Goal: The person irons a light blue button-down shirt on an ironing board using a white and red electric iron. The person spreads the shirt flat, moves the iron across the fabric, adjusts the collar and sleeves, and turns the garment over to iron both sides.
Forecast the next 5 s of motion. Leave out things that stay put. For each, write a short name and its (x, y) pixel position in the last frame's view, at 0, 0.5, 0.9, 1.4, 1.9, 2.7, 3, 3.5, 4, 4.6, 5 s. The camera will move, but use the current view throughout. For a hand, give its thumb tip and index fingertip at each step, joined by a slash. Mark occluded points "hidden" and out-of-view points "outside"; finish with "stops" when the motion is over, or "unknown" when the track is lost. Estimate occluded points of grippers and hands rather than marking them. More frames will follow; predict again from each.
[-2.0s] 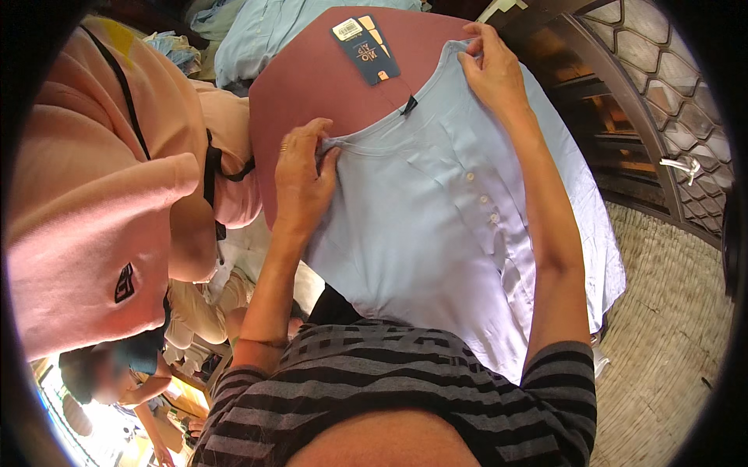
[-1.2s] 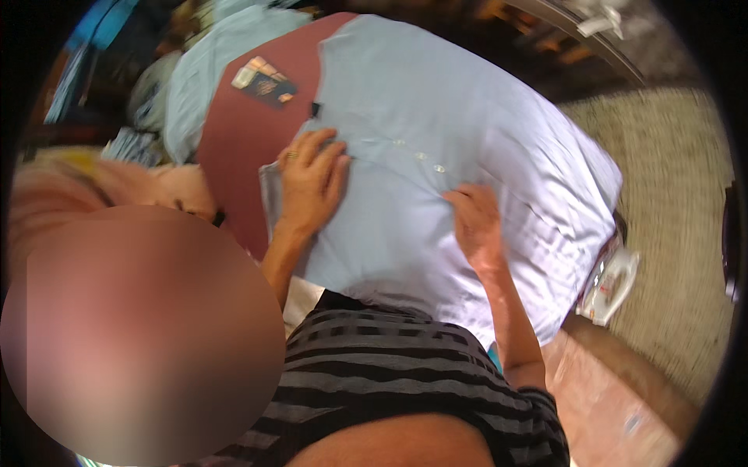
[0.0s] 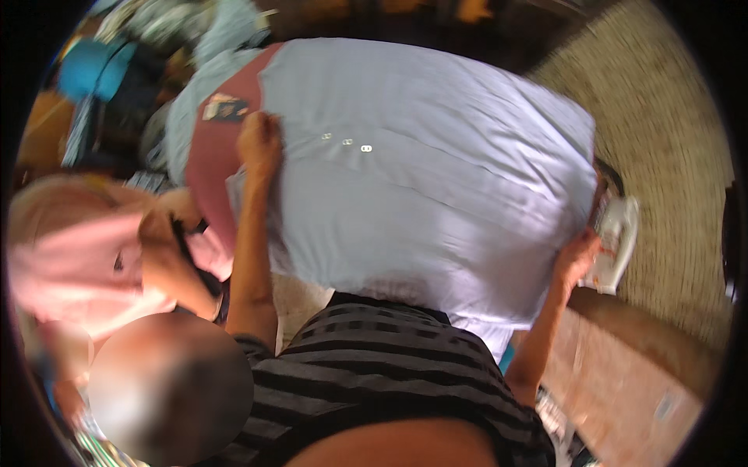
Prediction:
light blue button-down shirt: (415, 175) (408, 169) (408, 169) (402, 165) (390, 163) (395, 165) (403, 169) (407, 163) stops
white and red electric iron: (611, 243) (611, 239) (611, 238) (609, 242) (609, 242) (609, 242) (609, 242) (608, 237) (621, 244) (402, 77) (318, 76)
left hand: (275, 118)/(268, 121) (349, 156)/(334, 127) (326, 149)/(320, 130) (303, 119)/(293, 121) (299, 123)/(294, 123) (298, 125)/(302, 113) (303, 124)/(310, 112) (311, 121)/(303, 114) (320, 126)/(303, 112) (323, 131)/(312, 111) (342, 145)/(334, 128)
right hand: (582, 233)/(586, 229) (618, 244)/(629, 242) (624, 221)/(620, 224) (467, 135)/(466, 120) (349, 120)/(354, 116) (359, 121)/(344, 115) (396, 123)/(380, 101) (615, 252)/(621, 248) (636, 218)/(632, 225) (439, 44)/(454, 53) (316, 65)/(339, 52)

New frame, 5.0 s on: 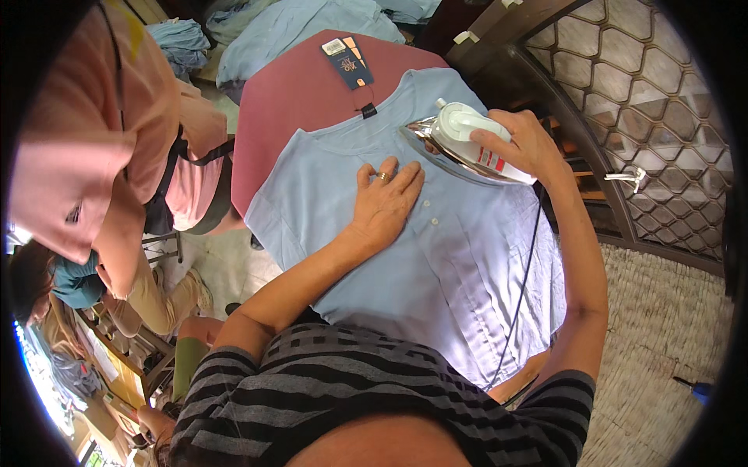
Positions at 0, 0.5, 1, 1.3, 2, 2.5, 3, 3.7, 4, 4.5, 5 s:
light blue button-down shirt: (435, 233) (435, 233) (435, 233) (435, 233) (435, 233) (435, 233) (435, 233) (435, 233) (435, 233) (420, 229) (408, 230)
white and red electric iron: (470, 145) (453, 138) (465, 141) (442, 136) (417, 121) (428, 129) (439, 142) (453, 161) (445, 152) (422, 145) (346, 139)
left hand: (411, 194)/(420, 176) (430, 219)/(438, 202) (420, 209)/(428, 199) (420, 212)/(427, 198) (420, 214)/(428, 201) (426, 229)/(434, 217) (380, 199)/(386, 183) (369, 148)/(369, 143) (358, 146)/(359, 142) (303, 143)/(295, 131) (286, 148)/(279, 141)
right hand: (475, 132)/(491, 135) (452, 121)/(463, 125) (476, 137)/(484, 134) (456, 134)/(466, 127) (419, 116)/(441, 109) (427, 126)/(446, 121) (439, 132)/(461, 139) (468, 163)/(480, 156) (465, 151)/(475, 145) (444, 146)/(454, 136) (342, 131)/(369, 118)

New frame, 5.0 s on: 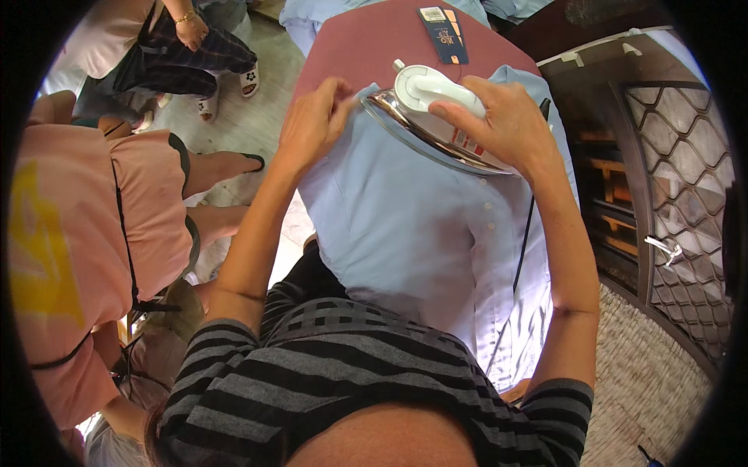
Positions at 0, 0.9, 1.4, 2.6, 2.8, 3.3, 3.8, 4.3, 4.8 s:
light blue button-down shirt: (450, 222) (424, 269) (416, 269) (485, 226) stops
white and red electric iron: (435, 117) (382, 159) (351, 155) (427, 273) (437, 266) (443, 246) (446, 227) (444, 221) (444, 214)
left hand: (355, 104)/(347, 94) (328, 140)/(321, 131) (314, 140)/(308, 129) (448, 141)/(449, 127) (459, 149)/(458, 132) (465, 140)/(456, 127) (461, 136)/(457, 128) (461, 135)/(458, 128) (455, 125)/(459, 121)
right hand: (435, 107)/(461, 101) (383, 123)/(412, 144) (346, 134)/(380, 151) (439, 288)/(434, 287) (454, 272)/(447, 278) (460, 255)/(451, 262) (458, 238)/(450, 240) (454, 228)/(447, 232) (452, 220)/(446, 232)

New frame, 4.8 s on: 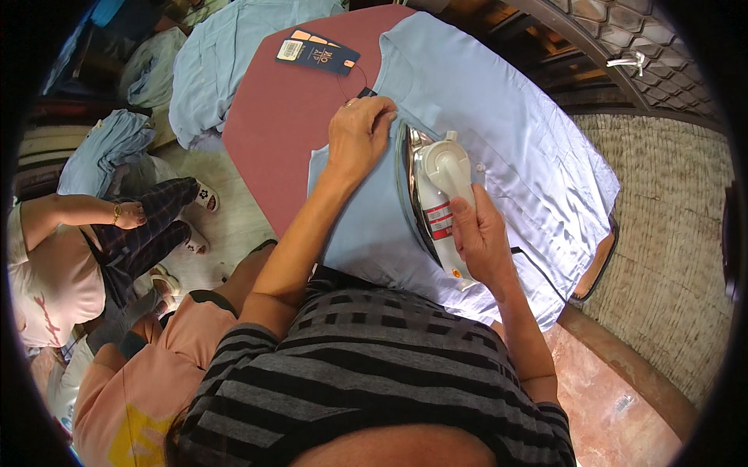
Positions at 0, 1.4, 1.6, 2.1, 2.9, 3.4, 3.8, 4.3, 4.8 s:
light blue button-down shirt: (485, 169) (485, 169) (485, 169) (485, 169) (449, 183) (447, 203) (465, 184) (470, 175) (470, 175)
white and red electric iron: (442, 198) (439, 94) (421, 99) (412, 96) (387, 124) (347, 154) (382, 238) (353, 221) (438, 241)
left hand: (390, 116)/(390, 112) (457, 188)/(459, 177) (458, 188)/(459, 178) (454, 188)/(458, 174) (310, 148)/(300, 152) (306, 212)/(298, 224) (307, 221)/(301, 226) (281, 212)/(285, 210) (374, 142)/(378, 135)
right hand: (452, 201)/(454, 208) (452, 93)/(458, 69) (435, 92)/(441, 68) (426, 94)/(422, 66) (378, 120)/(392, 91) (315, 147)/(344, 120) (361, 227)/(387, 204) (339, 218)/(371, 199) (443, 245)/(443, 228)

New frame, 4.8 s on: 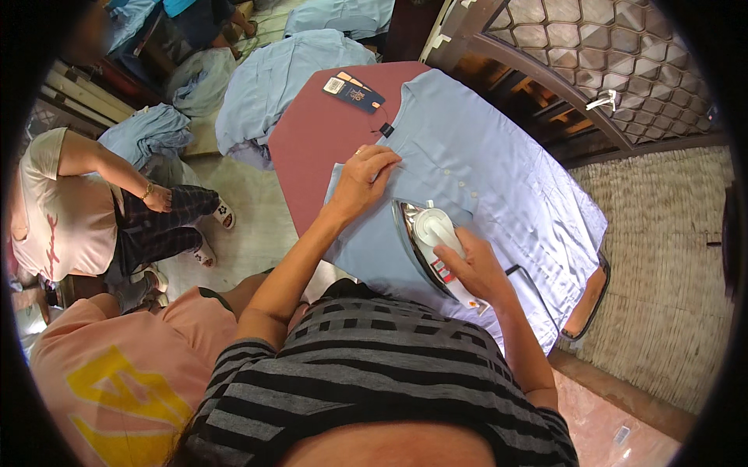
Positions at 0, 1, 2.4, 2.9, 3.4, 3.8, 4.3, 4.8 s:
white and red electric iron: (435, 248) (405, 213) (427, 237) (486, 139) (431, 126) (441, 125) (431, 132) (456, 99)
left hand: (391, 164)/(394, 159) (372, 170)/(380, 162) (378, 167)/(386, 160) (428, 209)/(436, 186) (450, 229)/(453, 200) (388, 196)/(380, 174) (359, 184)/(351, 163) (382, 183)/(380, 166)
right hand: (438, 248)/(440, 240) (412, 204)/(415, 218) (443, 228)/(440, 232) (498, 134)/(504, 136) (440, 124)/(450, 113) (454, 125)/(464, 111) (444, 130)/(455, 119) (453, 80)/(462, 89)

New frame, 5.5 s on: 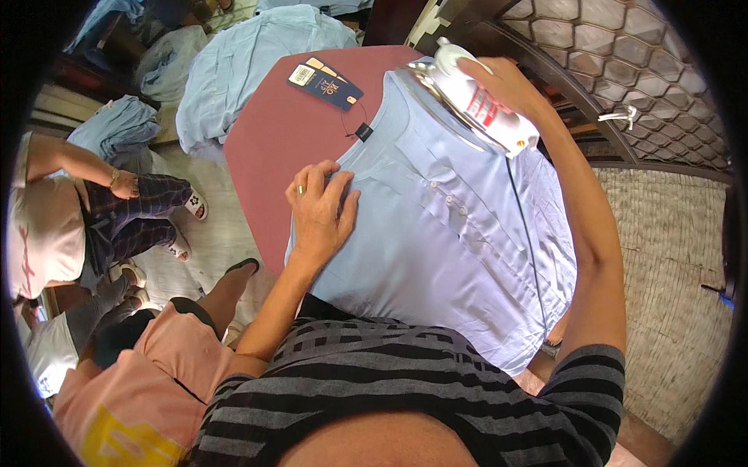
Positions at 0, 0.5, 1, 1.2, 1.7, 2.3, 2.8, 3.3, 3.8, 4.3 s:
light blue button-down shirt: (450, 222) (450, 222) (454, 219) (472, 212) (457, 211) (457, 211) (457, 211) (457, 211) (462, 229) (467, 232)
white and red electric iron: (470, 99) (602, 323) (478, 315) (432, 275) (398, 231) (396, 229) (386, 210) (387, 185) (501, 309) (497, 277)
left hand: (353, 196)/(351, 177) (381, 151)/(382, 142) (396, 144)/(394, 138) (385, 144)/(395, 140) (376, 146)/(390, 139) (370, 141)/(375, 128) (401, 81)/(388, 72) (394, 79)/(380, 74) (399, 152)/(383, 134) (403, 144)/(390, 139)
right hand: (457, 65)/(465, 85) (619, 308)/(614, 315) (498, 318)/(495, 310) (445, 273)/(444, 262) (403, 226)/(402, 222) (401, 227)/(400, 220) (393, 198)/(397, 191) (386, 167)/(390, 158) (514, 313)/(512, 312) (512, 271)/(517, 278)

